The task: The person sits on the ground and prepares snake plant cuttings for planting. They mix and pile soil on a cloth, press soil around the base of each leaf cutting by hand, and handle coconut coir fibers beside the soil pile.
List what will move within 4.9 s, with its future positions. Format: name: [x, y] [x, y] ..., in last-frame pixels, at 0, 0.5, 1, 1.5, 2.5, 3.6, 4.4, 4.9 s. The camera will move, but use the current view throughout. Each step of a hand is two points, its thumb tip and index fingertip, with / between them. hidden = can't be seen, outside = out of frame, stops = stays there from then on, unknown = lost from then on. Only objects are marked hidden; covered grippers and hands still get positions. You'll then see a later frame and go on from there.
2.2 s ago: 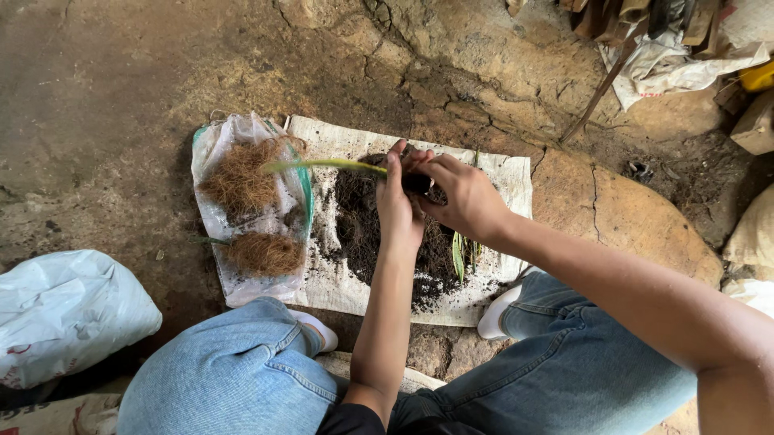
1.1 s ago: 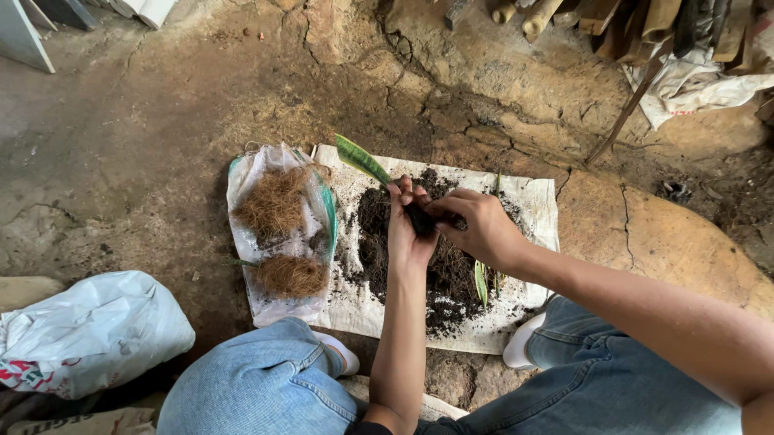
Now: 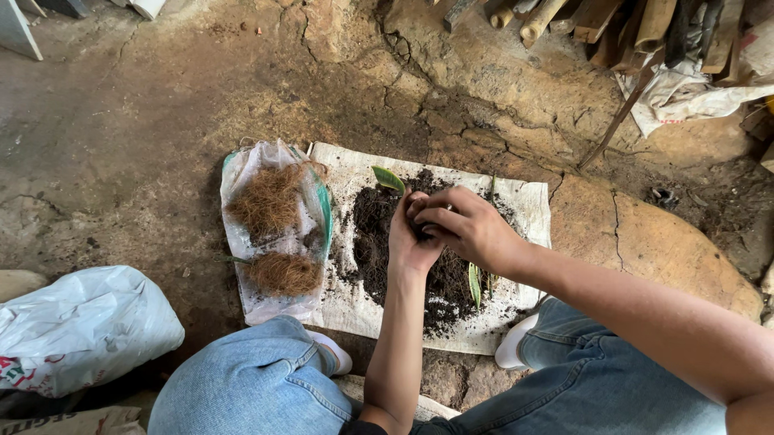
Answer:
snake plant leaf cutting with soil ball: [395, 185] [397, 191] [397, 176] [367, 171] [386, 186] [390, 159] stops
left hand: [405, 191]/[410, 204] [407, 196]/[413, 209] [419, 192]/[434, 197] [382, 189]/[409, 215] [410, 196]/[418, 194] [400, 179]/[414, 184] [407, 177]/[427, 187] [407, 178]/[429, 186]
right hand: [436, 238]/[424, 218] [446, 227]/[436, 220] [456, 222]/[433, 187] [451, 242]/[442, 203] [434, 234]/[428, 220] [439, 223]/[439, 187] [453, 206]/[449, 176] [444, 227]/[438, 207]

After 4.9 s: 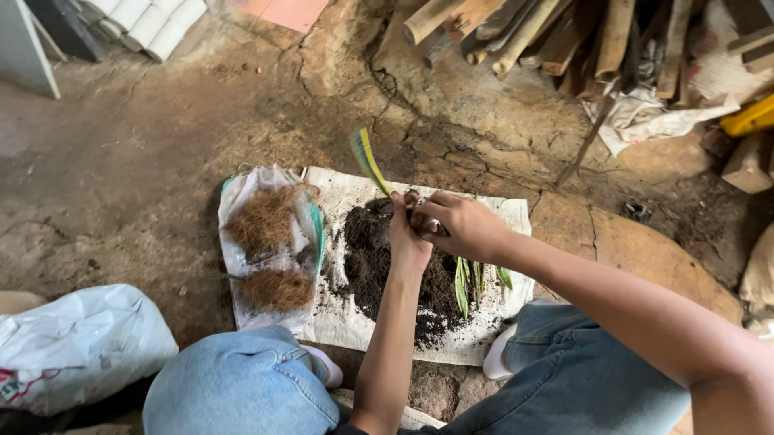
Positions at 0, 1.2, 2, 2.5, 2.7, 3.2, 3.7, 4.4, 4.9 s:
snake plant leaf cutting with soil ball: [380, 180] [358, 195] [326, 216] [348, 210] [351, 213] [366, 237] [367, 243] [376, 266] [368, 261]
left hand: [392, 195]/[412, 202] [369, 197]/[388, 204] [329, 219]/[356, 238] [358, 206]/[374, 212] [363, 207]/[377, 205] [385, 232]/[387, 231] [392, 221]/[390, 222] [388, 262]/[395, 262] [382, 257]/[388, 250]
right hand: [425, 237]/[420, 219] [410, 244]/[397, 227] [434, 303]/[432, 296] [397, 328]/[395, 297] [393, 315]/[404, 285] [372, 313]/[380, 292] [397, 294]/[395, 287] [430, 243]/[429, 251] [416, 274]/[413, 253]

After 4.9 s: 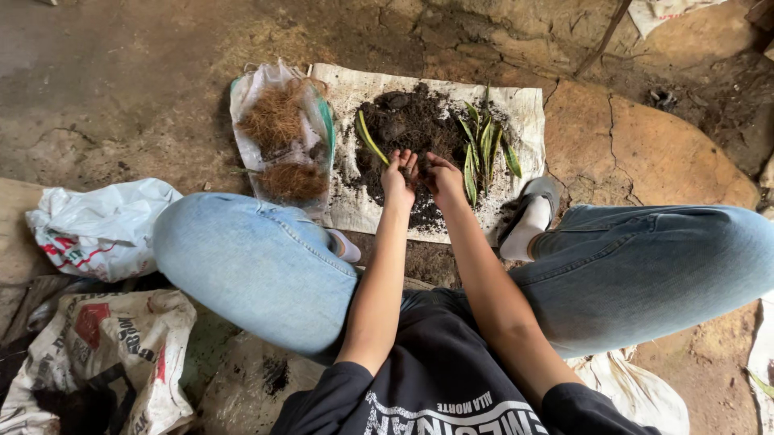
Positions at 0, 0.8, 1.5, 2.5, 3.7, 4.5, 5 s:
snake plant leaf cutting with soil ball: [377, 150] [374, 148] [378, 140] [387, 135] [379, 140] [418, 131] [444, 175]
left hand: [392, 145]/[397, 138] [385, 143]/[402, 145] [382, 140]/[402, 139] [389, 144]/[410, 140] [379, 145]/[401, 140] [408, 137]/[428, 131] [426, 166]/[410, 168]
right hand: [426, 161]/[422, 142] [401, 164]/[394, 150] [417, 149]/[411, 144] [437, 130]/[432, 138] [424, 147]/[440, 124] [420, 142]/[401, 151] [434, 157]/[429, 181]

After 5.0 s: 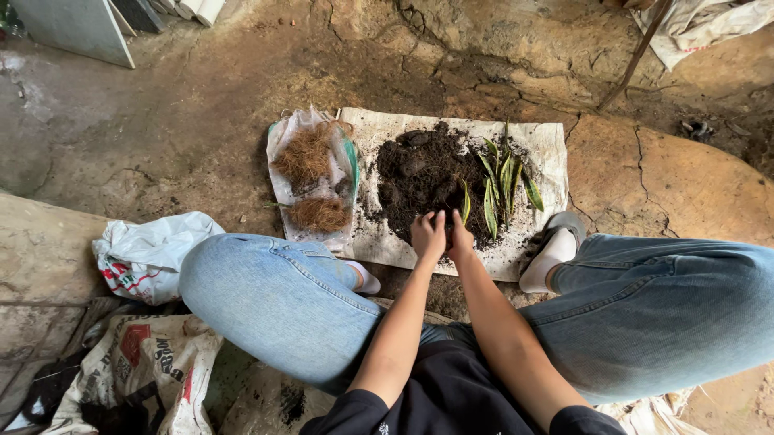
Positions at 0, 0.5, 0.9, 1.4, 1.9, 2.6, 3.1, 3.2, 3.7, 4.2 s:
snake plant leaf cutting with soil ball: [464, 210] [459, 195] [458, 197] [468, 185] [422, 170] [418, 175] [422, 164] [405, 168] [398, 164] [405, 150]
left hand: [445, 201]/[431, 203] [435, 214]/[424, 218] [428, 207]/[422, 217] [433, 214]/[421, 222] [435, 183]/[440, 195] [426, 189]/[445, 190] [431, 183]/[445, 190] [410, 179]/[429, 191] [398, 180]/[420, 188] [398, 173]/[427, 166]
right hand: [454, 192]/[450, 216] [456, 193]/[449, 218] [450, 191]/[440, 200] [468, 182]/[463, 210] [425, 198]/[429, 196] [441, 176]/[432, 181] [445, 171]/[437, 170] [459, 163]/[428, 170] [468, 159]/[444, 168] [416, 183]/[417, 190]

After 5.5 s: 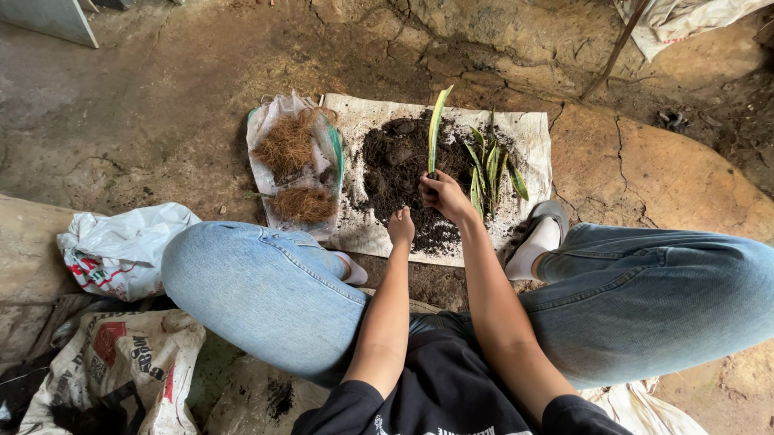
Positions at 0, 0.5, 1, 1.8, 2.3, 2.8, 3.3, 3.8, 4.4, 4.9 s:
left hand: [406, 192]/[406, 207] [428, 174]/[428, 165] [430, 175]/[428, 171] [428, 173]/[426, 170] [403, 161]/[404, 153] [432, 175]/[430, 173] [420, 162]/[423, 159] [376, 180]/[360, 183] [383, 177]/[378, 175] [389, 174]/[387, 172]
right hand: [418, 170]/[417, 173] [417, 179]/[417, 162] [423, 183]/[418, 162] [436, 161]/[417, 171] [433, 168]/[416, 165] [443, 150]/[423, 175] [450, 146]/[420, 164] [437, 162]/[423, 167] [427, 160]/[416, 163] [448, 145]/[442, 174]

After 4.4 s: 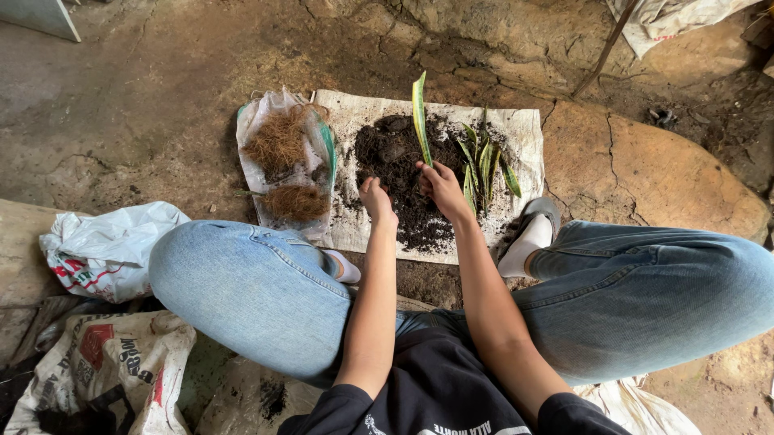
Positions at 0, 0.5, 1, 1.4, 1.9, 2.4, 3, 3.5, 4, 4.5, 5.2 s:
snake plant leaf cutting with soil ball: [422, 133] [430, 133] [462, 133] [428, 154] [393, 112] [359, 189] [383, 170] [379, 143] [385, 165] [397, 168] [383, 168]
left hand: [376, 174]/[371, 172] [382, 171]/[379, 169] [389, 172]/[388, 171] [402, 205]/[403, 207] [395, 139]/[395, 141] [380, 184]/[385, 184] [403, 178]/[408, 168] [403, 164]/[400, 148] [388, 179]/[396, 178] [408, 184]/[404, 181] [400, 184]/[397, 184]
right hand: [419, 157]/[409, 160] [441, 142]/[435, 171] [437, 152]/[435, 155] [416, 167]/[406, 170] [395, 128]/[377, 151] [412, 185]/[411, 180] [417, 209]/[422, 210] [407, 180]/[408, 179] [412, 172]/[405, 175] [405, 187]/[397, 184] [391, 190]/[390, 202]

